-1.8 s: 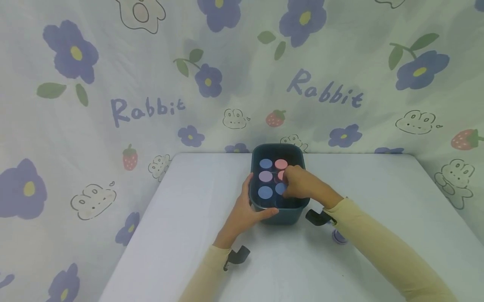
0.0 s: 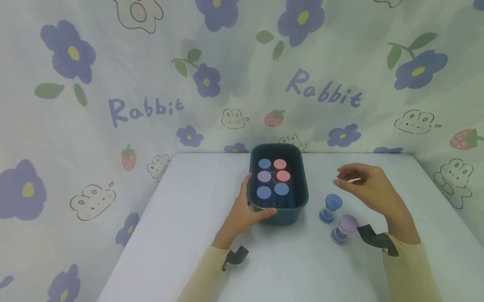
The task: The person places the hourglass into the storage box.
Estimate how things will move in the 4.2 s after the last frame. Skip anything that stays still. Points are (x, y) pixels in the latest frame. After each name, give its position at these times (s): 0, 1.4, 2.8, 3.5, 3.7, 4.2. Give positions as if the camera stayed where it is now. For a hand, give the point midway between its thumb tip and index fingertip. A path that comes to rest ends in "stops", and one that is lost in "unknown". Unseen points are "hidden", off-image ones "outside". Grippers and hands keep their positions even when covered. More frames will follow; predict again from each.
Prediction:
blue hourglass: (330, 208) (331, 207) (332, 194) (334, 188) (336, 184) (327, 178)
right hand: (330, 179) (326, 205) (327, 189) (330, 180) (331, 176) (323, 168)

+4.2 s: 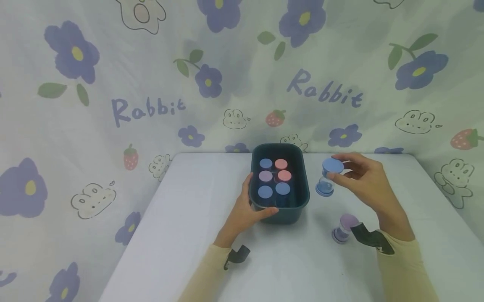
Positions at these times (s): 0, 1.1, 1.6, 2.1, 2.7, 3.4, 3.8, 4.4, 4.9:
blue hourglass: (329, 177) (290, 183) (279, 190) (274, 194) (274, 196) (272, 202) stops
right hand: (325, 167) (282, 175) (271, 186) (266, 195) (267, 198) (267, 203) (265, 204) stops

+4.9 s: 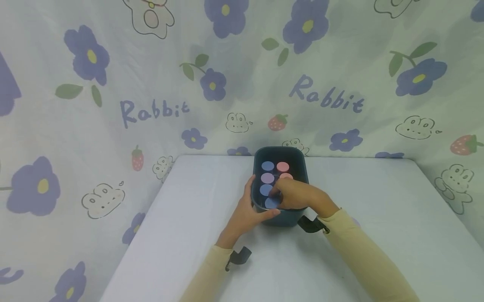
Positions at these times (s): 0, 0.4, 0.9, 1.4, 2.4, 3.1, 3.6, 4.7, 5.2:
purple hourglass: (356, 223) (356, 223) (356, 223) (356, 223) (356, 223) (356, 223) (347, 232) (347, 225) (345, 206)
right hand: (265, 206) (265, 205) (270, 200) (301, 185) (348, 194) (344, 216) (343, 226) (347, 221) (346, 203)

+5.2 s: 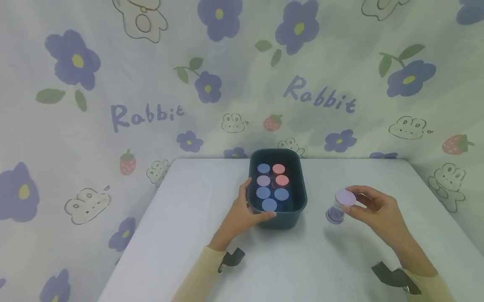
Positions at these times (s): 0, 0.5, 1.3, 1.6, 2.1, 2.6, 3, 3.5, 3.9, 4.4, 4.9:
purple hourglass: (340, 206) (327, 193) (309, 183) (301, 183) (294, 190) (291, 194) (290, 195) (284, 191) (285, 192) (285, 195) (283, 199)
right hand: (340, 203) (325, 186) (304, 173) (296, 175) (286, 184) (283, 189) (281, 192) (276, 191) (276, 193) (276, 197) (276, 201)

